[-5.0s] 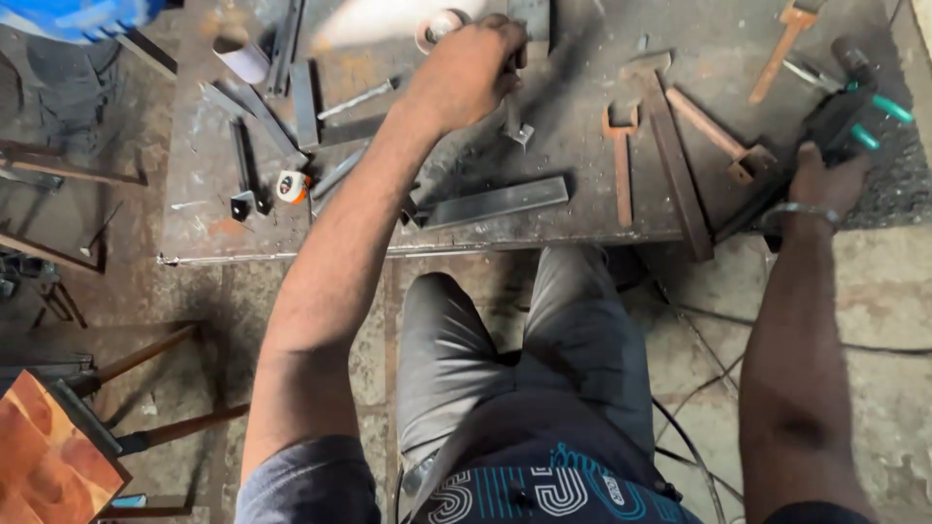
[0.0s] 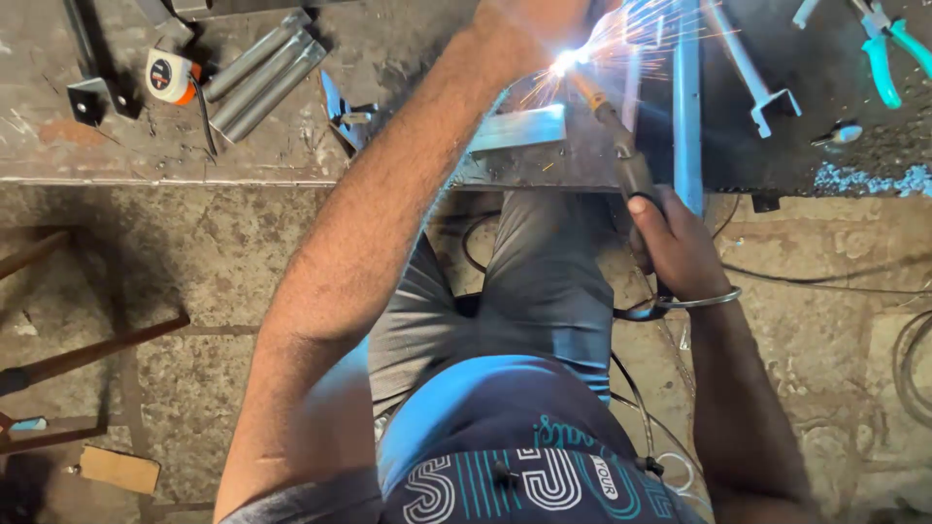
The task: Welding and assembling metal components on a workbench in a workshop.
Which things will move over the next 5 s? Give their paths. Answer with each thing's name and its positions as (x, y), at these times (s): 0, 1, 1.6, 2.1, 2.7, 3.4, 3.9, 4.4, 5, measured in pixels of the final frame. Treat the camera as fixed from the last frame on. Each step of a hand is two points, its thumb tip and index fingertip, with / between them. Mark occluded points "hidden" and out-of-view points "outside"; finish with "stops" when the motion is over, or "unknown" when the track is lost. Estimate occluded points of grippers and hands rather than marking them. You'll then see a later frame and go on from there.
MIG welding torch: (633, 172) (675, 166) (678, 189) (660, 187) (661, 188) (664, 173) (655, 194) (650, 190) (646, 181)
steel tube with U-bracket: hidden (612, 9) (643, 26) (649, 19) (644, 21) outside outside outside outside
left hand: (611, 18)/(606, 4) (648, 11)/outside outside (667, 4)/outside (674, 7)/outside outside outside outside outside
right hand: (636, 199)/(637, 214) (676, 196)/(660, 209) (678, 217)/(669, 236) (666, 214)/(661, 238) (665, 216)/(660, 235) (667, 208)/(669, 197) (657, 225)/(656, 210) (655, 220)/(653, 222) (651, 207)/(646, 212)

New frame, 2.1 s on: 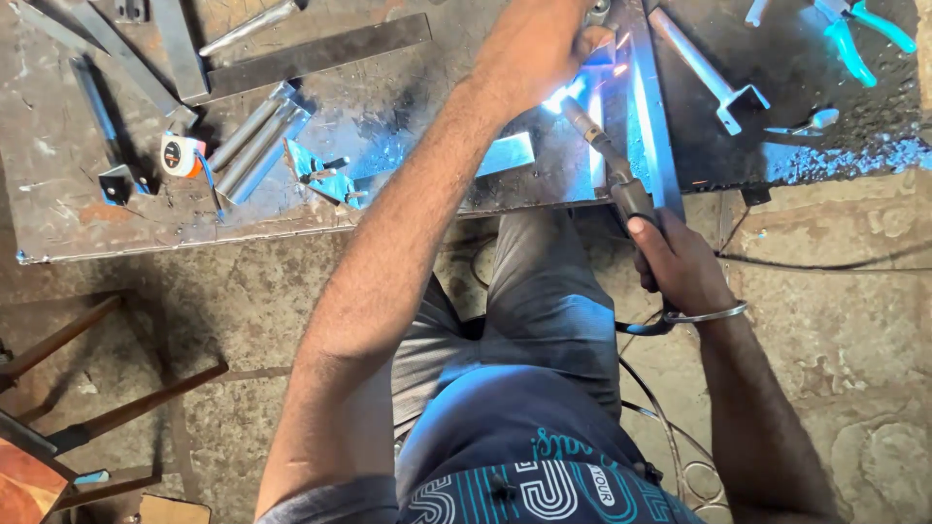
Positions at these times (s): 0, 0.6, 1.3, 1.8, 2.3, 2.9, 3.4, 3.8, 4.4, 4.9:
MIG welding torch: (628, 196) (629, 196) (632, 182) (625, 203) (622, 199) (613, 193) (597, 196) (591, 197) (611, 194) (599, 196)
steel tube with U-bracket: (582, 51) (579, 54) (586, 30) (551, 34) (529, 29) (551, 31) (560, 27) (560, 26) (561, 24) (554, 27)
left hand: (595, 36)/(588, 9) (602, 38)/(579, 8) (608, 4)/outside (565, 2)/outside (563, 0)/outside (584, 14)/(550, 7) (591, 14)/(560, 3) (589, 15)/(558, 5) (592, 14)/(555, 5) (583, 15)/(553, 5)
right hand: (636, 221)/(640, 243) (636, 223)/(639, 240) (638, 215)/(645, 202) (630, 233)/(633, 217) (630, 227)/(635, 228) (619, 217)/(621, 221) (595, 221)/(618, 211) (591, 221)/(616, 211) (611, 218)/(623, 224) (600, 218)/(615, 216)

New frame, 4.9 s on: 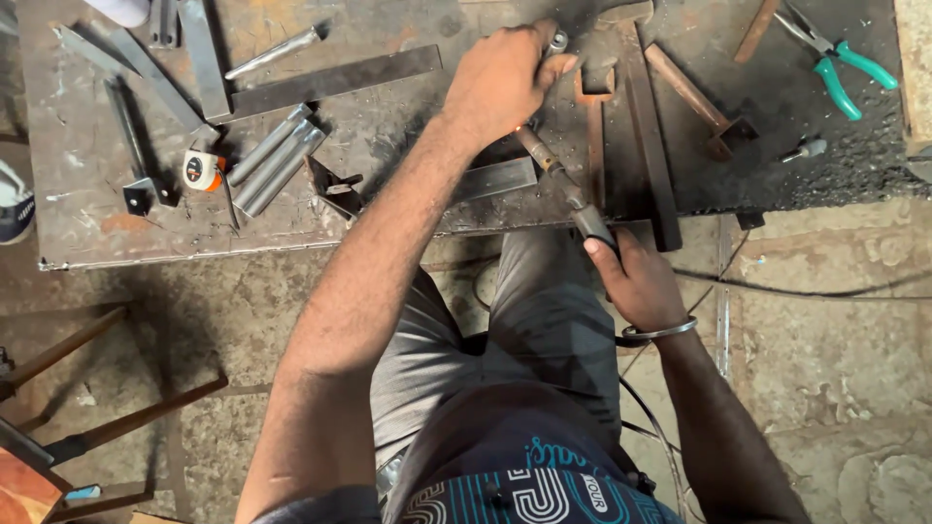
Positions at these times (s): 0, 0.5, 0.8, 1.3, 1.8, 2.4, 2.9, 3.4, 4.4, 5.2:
MIG welding torch: (590, 221) (590, 224) (590, 223) (596, 217) (618, 224) (594, 220) stops
steel tube with U-bracket: (548, 67) (543, 72) (545, 75) (540, 77) (529, 71) (545, 73) (542, 79) (542, 79) (530, 82) (525, 84)
left hand: (574, 58)/(547, 48) (570, 65)/(543, 50) (559, 71)/(541, 52) (569, 63)/(539, 57) (560, 70)/(540, 47) (564, 68)/(542, 57) (564, 72)/(547, 52) (560, 73)/(547, 46) (548, 78)/(543, 49) (542, 77)/(529, 59)
right hand: (591, 242)/(605, 241) (590, 245)/(605, 252) (591, 244)/(603, 252) (601, 237)/(603, 246) (620, 245)/(617, 253) (594, 241)/(606, 245) stops

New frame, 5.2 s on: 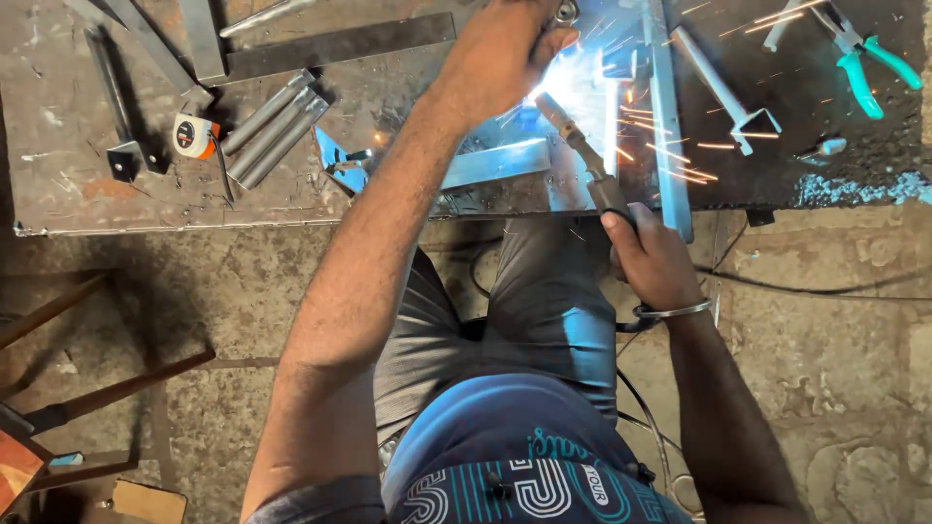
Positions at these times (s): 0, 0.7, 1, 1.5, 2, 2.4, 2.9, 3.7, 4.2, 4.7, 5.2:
MIG welding torch: (607, 196) (626, 184) (630, 197) (617, 198) (610, 195) (611, 193) (694, 172) (841, 39) (845, 50) (844, 59) (864, 73)
steel tube with U-bracket: (553, 44) (536, 44) (501, 76) (507, 58) (507, 56) (509, 54) (518, 70) (512, 83) (561, 52) (554, 21) outside
left hand: (573, 37)/(559, 16) (572, 34)/(563, 3) (525, 73)/(527, 45) (512, 54)/(527, 32) (509, 55)/(522, 30) (512, 55)/(523, 31) (532, 81)/(532, 63) (525, 162)/(541, 128) (544, 157)/(525, 120) (553, 113)/(514, 91) (553, 21)/(533, 3)
right hand: (607, 216)/(619, 236) (634, 205)/(630, 224) (641, 220)/(640, 238) (626, 221)/(626, 233) (618, 218)/(619, 225) (620, 215)/(621, 231) (706, 196)/(689, 195) (809, 75)/(888, 42) (815, 89)/(875, 71) (822, 95)/(884, 77) (793, 151)/(858, 135)

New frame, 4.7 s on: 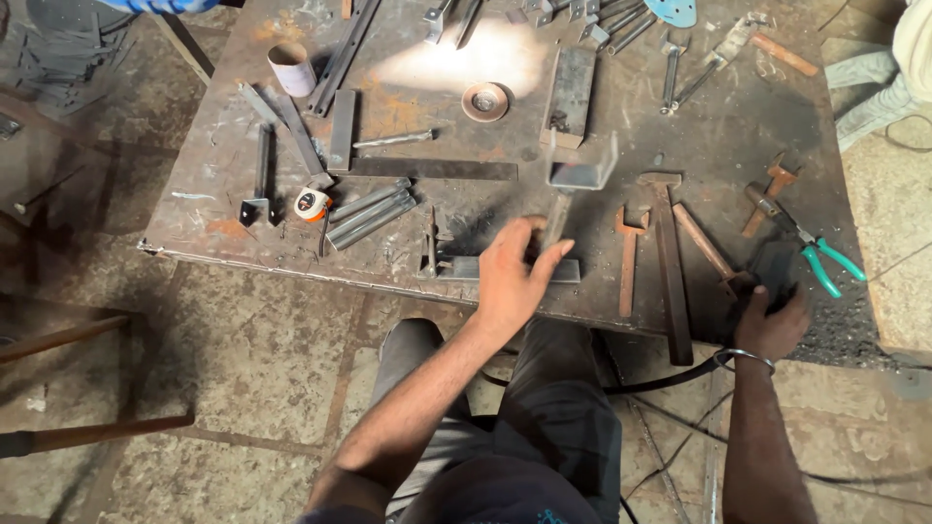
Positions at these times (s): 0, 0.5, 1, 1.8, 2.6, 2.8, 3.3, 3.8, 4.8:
MIG welding torch: (773, 271) (785, 276) (796, 275) stops
steel tube with U-bracket: (561, 208) (561, 172) (635, 286) (729, 89) stops
left hand: (568, 245)/(543, 227) (565, 202)/(552, 189) (611, 326)/(613, 306) (520, 325)/(514, 308) (526, 335)/(523, 319) (519, 338)/(517, 323) (436, 307)/(433, 294) (409, 208)/(382, 188) (409, 213)/(393, 199)
right hand: (759, 289)/(801, 284) (740, 318)/(785, 313) (624, 301)/(613, 297) (640, 210)/(631, 204) (608, 321)/(609, 305) (627, 300)/(627, 287) (601, 374)/(600, 357) (589, 269)/(613, 248) (534, 293)/(565, 257)

